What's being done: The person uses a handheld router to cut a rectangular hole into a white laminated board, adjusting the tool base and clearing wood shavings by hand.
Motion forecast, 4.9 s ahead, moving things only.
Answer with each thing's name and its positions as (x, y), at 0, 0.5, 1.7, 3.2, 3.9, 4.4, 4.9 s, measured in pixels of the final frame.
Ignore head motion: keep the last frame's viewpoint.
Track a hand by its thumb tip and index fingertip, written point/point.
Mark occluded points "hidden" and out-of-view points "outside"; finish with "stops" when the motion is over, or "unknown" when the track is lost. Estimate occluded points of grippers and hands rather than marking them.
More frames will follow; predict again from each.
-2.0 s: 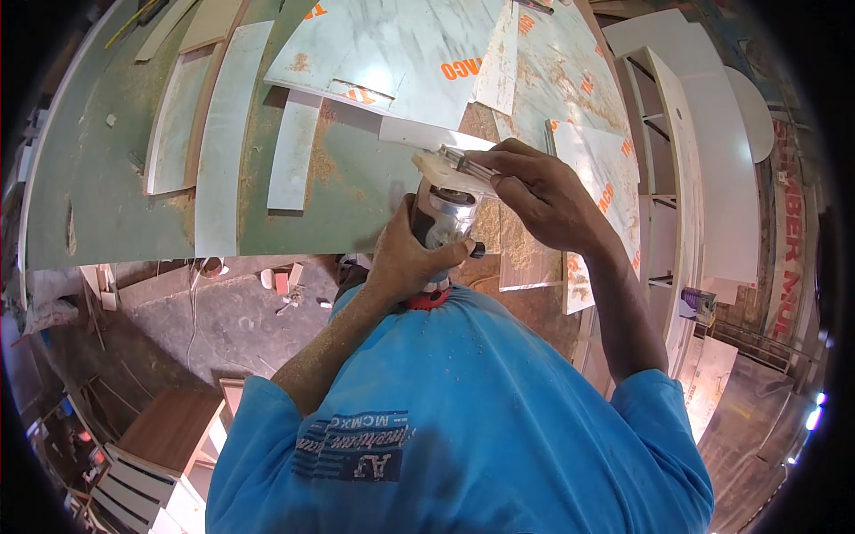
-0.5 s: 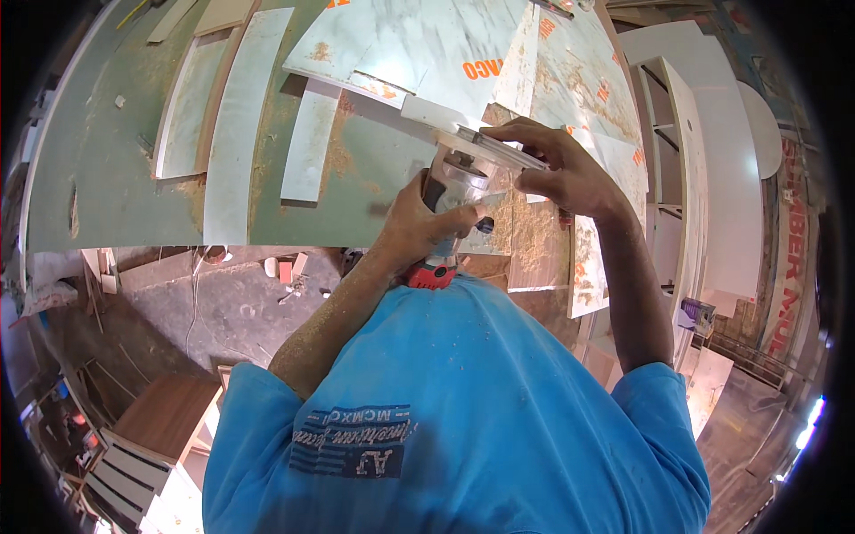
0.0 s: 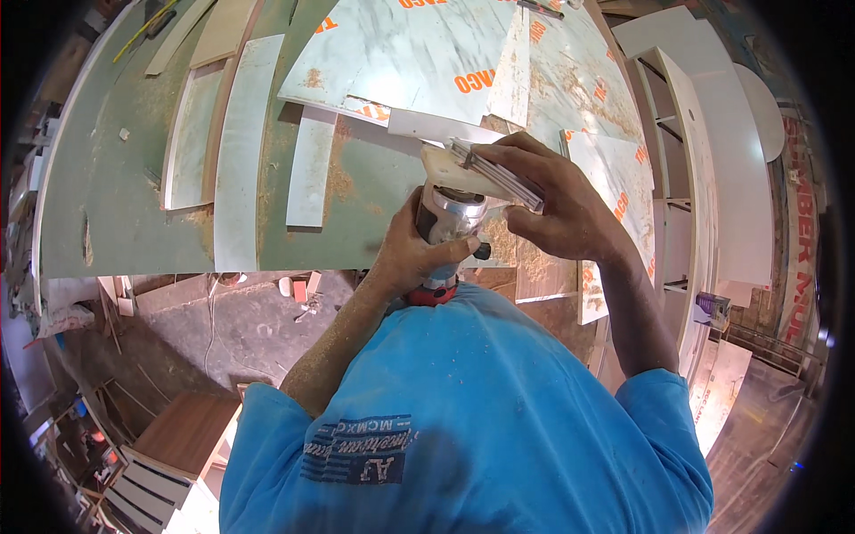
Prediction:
red and silver handheld router: (445, 230) (446, 225) (445, 223) (443, 268) (522, 310) (572, 345) (591, 368)
rectangular metal recessed handle: (497, 175) (499, 170) (504, 165) (492, 192) stops
left hand: (476, 245)/(452, 192) (476, 238)/(449, 191) (475, 235)/(452, 189) (443, 262)/(450, 229) (532, 290)/(526, 291) (589, 339)/(577, 330) (604, 369)/(596, 359)
right hand: (519, 212)/(482, 152) (524, 200)/(480, 147) (528, 192)/(494, 142) (462, 296)/(467, 286) (533, 330)/(547, 322) (582, 353)/(578, 345) (597, 381)/(595, 374)

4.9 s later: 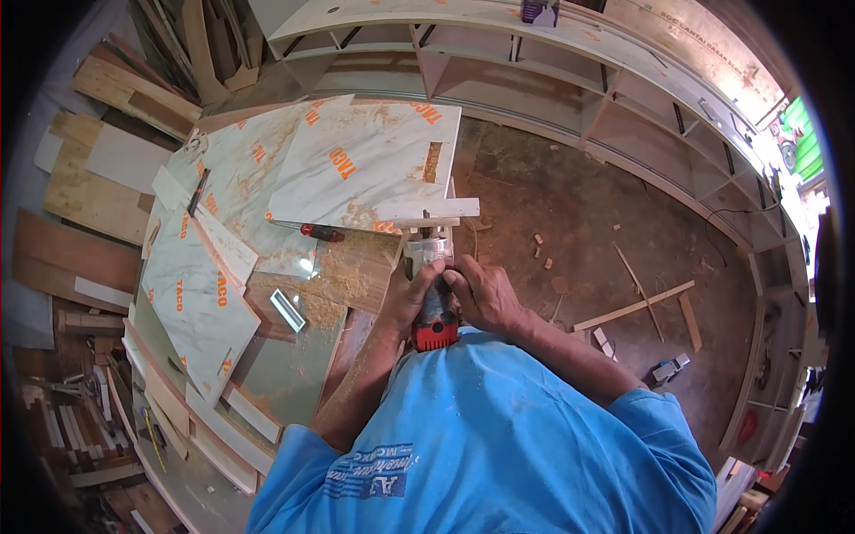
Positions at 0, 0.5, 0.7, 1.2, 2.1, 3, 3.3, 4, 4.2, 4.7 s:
red and silver handheld router: (432, 280) (431, 271) (426, 240) (469, 198) (569, 207) (464, 279) (460, 277) (496, 226) (513, 185) (459, 139)
left hand: (438, 263)/(444, 256) (450, 266)/(436, 240) (430, 224)/(430, 214) (423, 161)/(466, 165) (544, 210)/(528, 199) (488, 267)/(481, 215) (483, 223)/(480, 225) (504, 168)/(511, 173) (436, 126)/(434, 127) (392, 114)/(374, 100)
right hand: (448, 278)/(448, 271) (464, 254)/(465, 292) (475, 239)/(463, 279) (478, 251)/(485, 228) (566, 210)/(557, 202) (455, 296)/(462, 274) (448, 291)/(448, 268) (476, 246)/(481, 229) (485, 190)/(499, 178) (442, 138)/(457, 128)

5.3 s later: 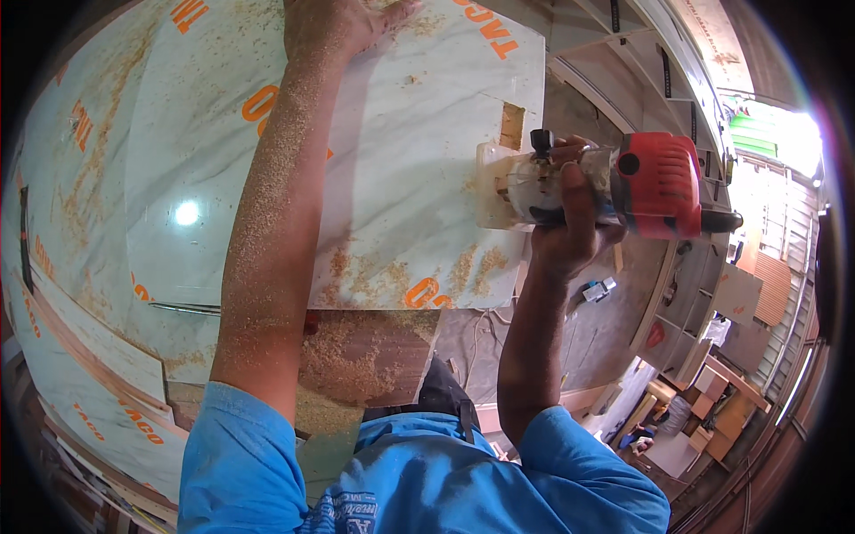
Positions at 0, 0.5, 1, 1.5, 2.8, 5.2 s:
red and silver handheld router: (598, 184) (582, 185) (582, 176) (583, 127) (584, 84) (597, 204)
right hand: (572, 173)/(584, 146) (553, 175)/(566, 147) (548, 164)/(568, 135) (555, 106)/(578, 90) (558, 65)/(581, 59) (587, 210)/(601, 154)

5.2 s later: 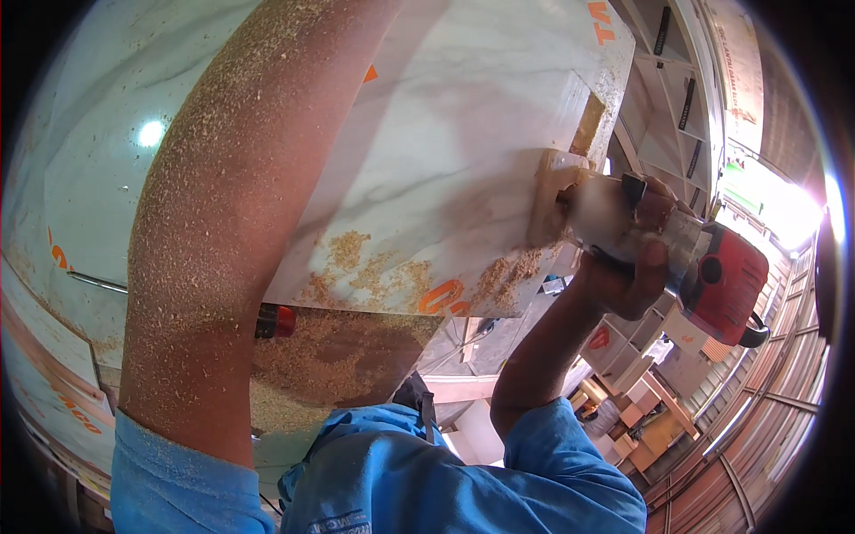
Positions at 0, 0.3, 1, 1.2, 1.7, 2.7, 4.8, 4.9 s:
red and silver handheld router: (657, 243) (657, 244) (677, 184) (681, 182) (684, 156) (683, 126) stops
right hand: (652, 249)/(672, 190) (648, 252)/(679, 197) (666, 168)/(684, 144) (669, 169)/(684, 142) (674, 134)/(673, 108) (673, 99)/(667, 84) (675, 100)/(674, 84) (677, 100)/(674, 83)

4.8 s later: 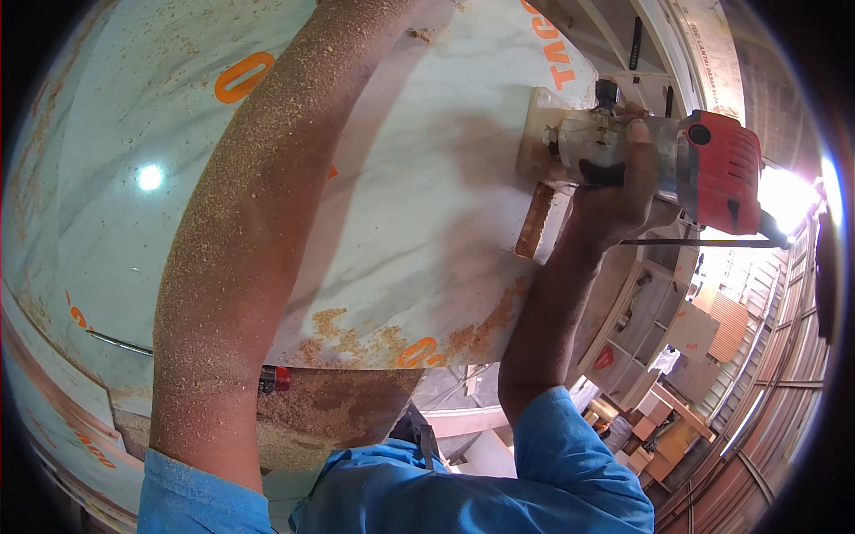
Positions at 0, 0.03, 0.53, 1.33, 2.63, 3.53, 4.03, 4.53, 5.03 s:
red and silver handheld router: (647, 156) (646, 155) (646, 197) (639, 180) (639, 205) (630, 247) (639, 190) (629, 256) (624, 267)
right hand: (636, 131)/(636, 112) (638, 130)/(636, 111) (638, 175)/(647, 155) (628, 159)/(636, 140) (625, 176)/(642, 155) (617, 230)/(636, 198) (625, 163)/(659, 147) (609, 240)/(631, 207) (608, 256)/(634, 221)

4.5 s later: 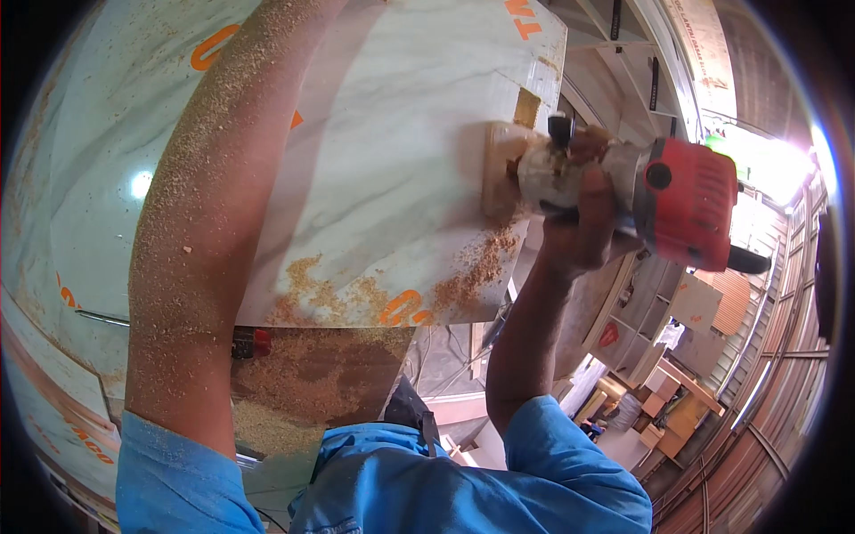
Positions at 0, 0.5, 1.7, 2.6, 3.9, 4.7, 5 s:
red and silver handheld router: (615, 188) (611, 202) (604, 217) (619, 96) (617, 162) (621, 132) (625, 95)
right hand: (590, 172)/(609, 140) (592, 190)/(616, 156) (585, 199)/(610, 165) (609, 66)/(628, 70) (598, 138)/(621, 125) (605, 111)/(621, 97) (607, 69)/(635, 63)

